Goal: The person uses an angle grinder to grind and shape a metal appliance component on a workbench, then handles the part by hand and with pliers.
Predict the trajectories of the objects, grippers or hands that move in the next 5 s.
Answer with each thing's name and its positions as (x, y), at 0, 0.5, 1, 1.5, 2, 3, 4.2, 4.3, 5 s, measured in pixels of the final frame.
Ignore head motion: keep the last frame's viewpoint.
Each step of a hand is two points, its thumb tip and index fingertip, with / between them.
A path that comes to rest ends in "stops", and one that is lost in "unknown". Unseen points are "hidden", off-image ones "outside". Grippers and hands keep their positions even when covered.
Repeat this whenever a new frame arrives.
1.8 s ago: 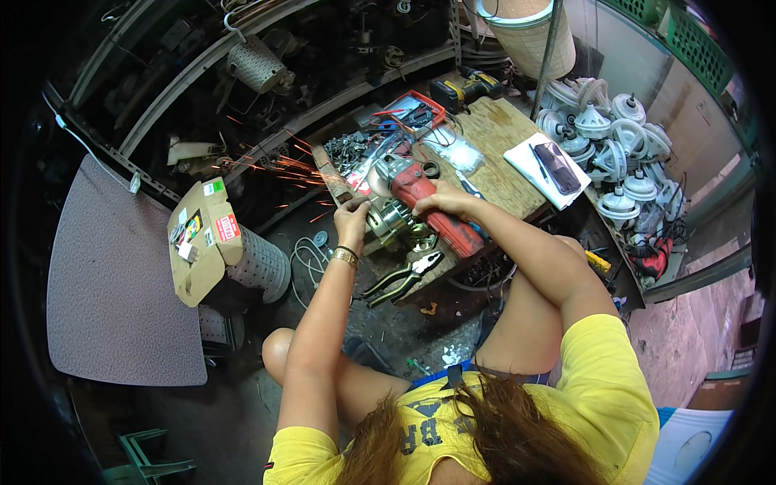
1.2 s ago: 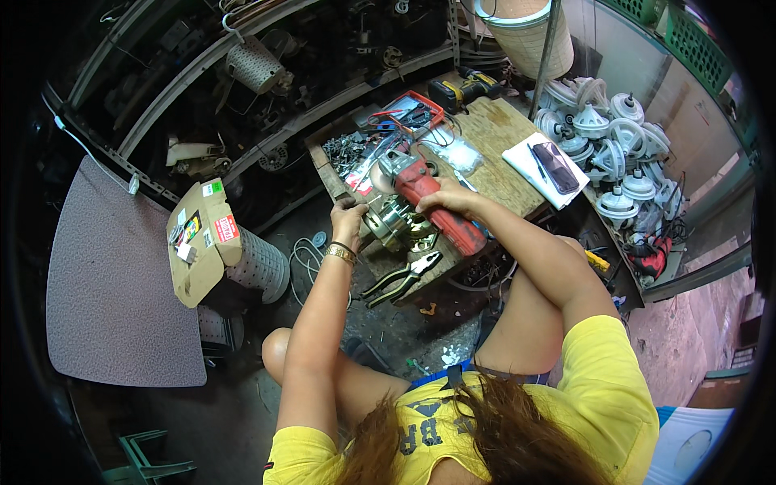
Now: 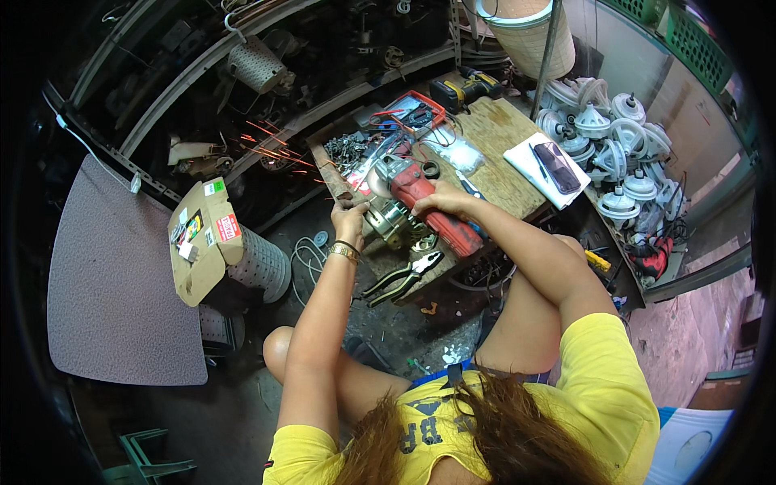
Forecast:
red angle grinder: (427, 204) (428, 203) (432, 175) (462, 171) (460, 143) (488, 134) (486, 145) stops
left hand: (367, 203)/(356, 202) (368, 203)/(357, 203) (436, 223)/(405, 190) (471, 238)/(440, 199) (470, 183)/(474, 177) (380, 236)/(360, 227) (398, 234)/(362, 213) (395, 234)/(356, 215) (408, 244)/(408, 238)
right hand: (415, 211)/(414, 197) (417, 208)/(416, 194) (415, 179)/(418, 167) (431, 166)/(435, 155) (464, 141)/(466, 129) (482, 152)/(497, 131) (410, 305)/(428, 275) (416, 301)/(432, 269) (417, 309)/(424, 266)

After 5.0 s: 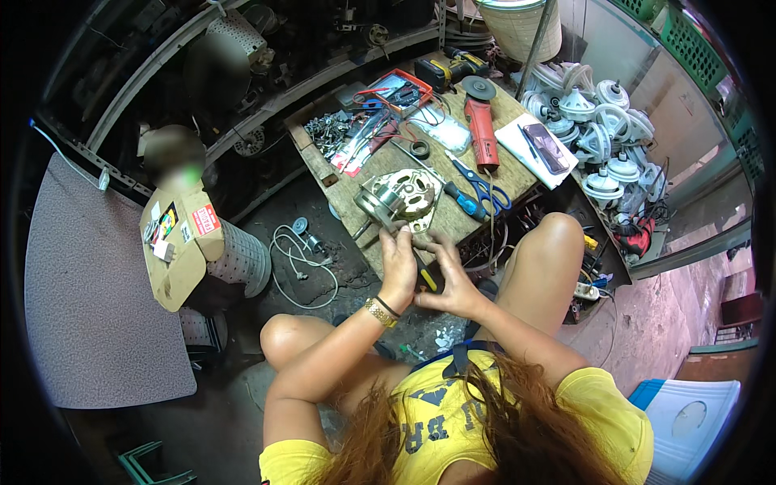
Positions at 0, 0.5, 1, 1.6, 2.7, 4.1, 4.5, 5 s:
black and yellow pliers: (420, 262) (419, 185) (400, 165) (402, 163) (411, 202) (502, 154) (461, 206) (425, 256)
left hand: (406, 228)/(404, 222) (398, 212)/(351, 194) (396, 217)/(352, 202) (397, 219)/(356, 206) (389, 223)/(354, 207) (367, 203)/(350, 191) (346, 189)/(343, 185) (351, 184)/(346, 182)
right hand: (419, 295)/(424, 250) (435, 206)/(440, 192) (412, 178)/(408, 167) (410, 183)/(410, 173) (421, 217)/(420, 202) (484, 206)/(484, 193) (467, 244)/(462, 225) (461, 264)/(446, 258)

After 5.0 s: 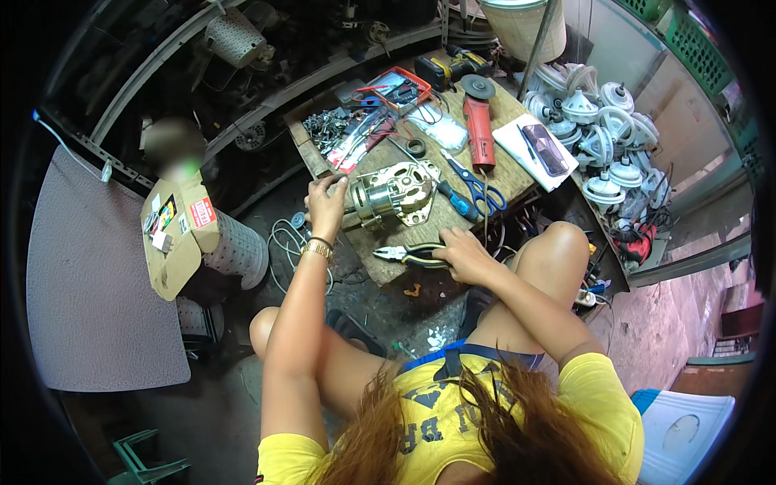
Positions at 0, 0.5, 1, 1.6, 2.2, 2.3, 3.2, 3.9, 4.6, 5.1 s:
red angle grinder: (479, 124) (479, 124) (479, 124) (481, 120) (476, 114) (461, 111) (459, 156) (461, 181) (427, 199) (426, 197)
left hand: (345, 180)/(341, 178) (357, 177)/(350, 176) (356, 177)/(348, 178) (356, 181)/(351, 179) (422, 188)/(399, 170) (452, 185)/(426, 170) (467, 229)/(441, 233) (347, 186)/(344, 185) (359, 177)/(352, 180) (358, 178)/(354, 181)
right hand: (453, 264)/(438, 257) (443, 254)/(432, 237) (456, 237)/(446, 219) (469, 124)/(495, 115) (471, 108)/(474, 109) (471, 101)/(457, 106) (448, 150)/(452, 146) (449, 178)/(448, 175) (420, 198)/(419, 192) (416, 198)/(418, 190)

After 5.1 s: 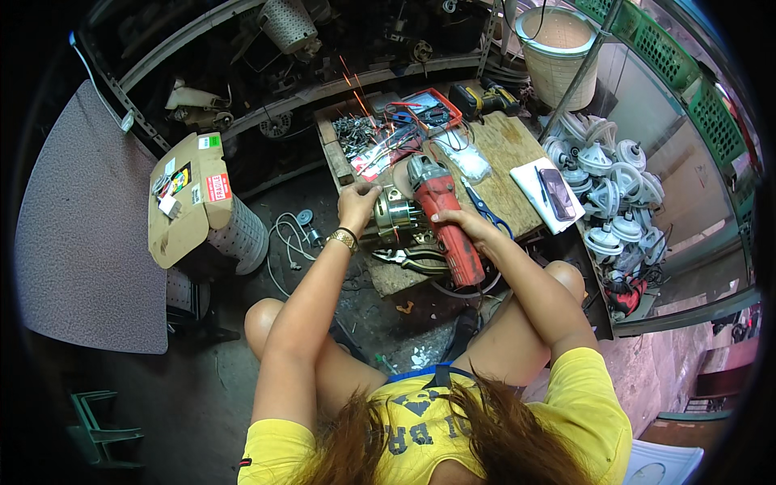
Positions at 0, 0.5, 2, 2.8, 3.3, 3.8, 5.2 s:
left hand: (378, 188)/(372, 190) (380, 190)/(377, 192) (378, 192)/(376, 195) (380, 192)/(377, 194) (378, 194)/(374, 193) (381, 191)/(366, 178) (382, 191)/(361, 178)

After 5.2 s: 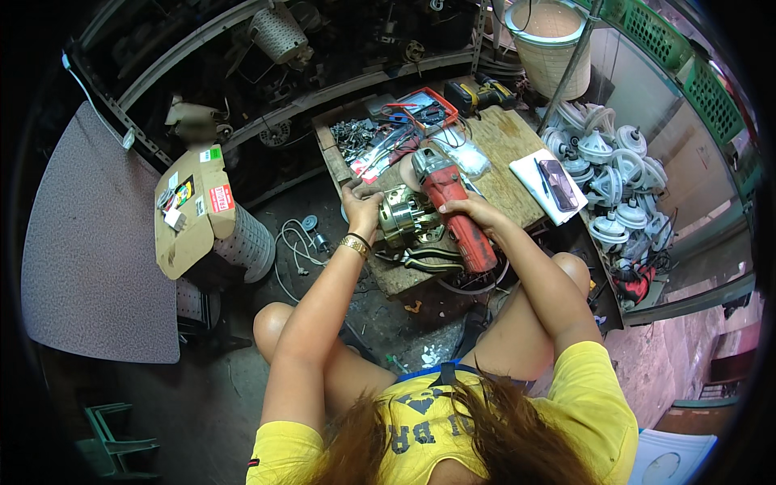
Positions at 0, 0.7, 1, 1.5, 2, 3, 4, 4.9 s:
left hand: (382, 193)/(360, 181) (381, 195)/(361, 183) (382, 200)/(363, 189) (397, 214)/(369, 204) (398, 215)/(371, 198) (398, 217)/(374, 199) stops
right hand: (443, 209)/(441, 198) (436, 214)/(437, 204) (438, 212)/(438, 202) (431, 217)/(432, 205) (429, 216)/(429, 204) (432, 218)/(432, 204) (438, 219)/(437, 204) (436, 213)/(436, 198)

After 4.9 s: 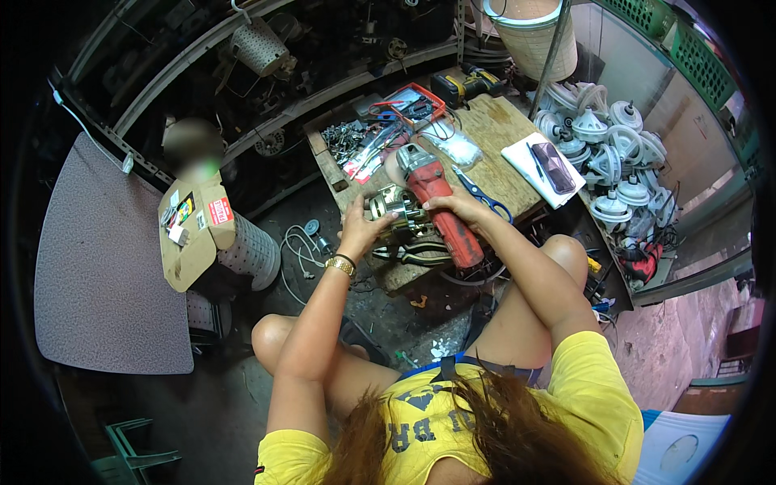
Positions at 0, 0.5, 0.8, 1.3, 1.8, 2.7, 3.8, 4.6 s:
red angle grinder: (436, 205) (438, 211) (436, 211) (434, 208) (439, 212) (437, 204) (458, 177) (473, 135)
left hand: (395, 217)/(371, 199) (395, 217)/(360, 188) (395, 215)/(361, 185) (395, 214)/(363, 183) (394, 214)/(362, 184) (392, 214)/(361, 186) (465, 254)/(443, 223) (462, 234)/(447, 199)
right hand: (426, 207)/(427, 193) (428, 215)/(427, 201) (427, 213)/(426, 200) (425, 209)/(425, 197) (428, 217)/(428, 204) (428, 205)/(428, 194) (446, 167)/(444, 164) (463, 143)/(482, 115)

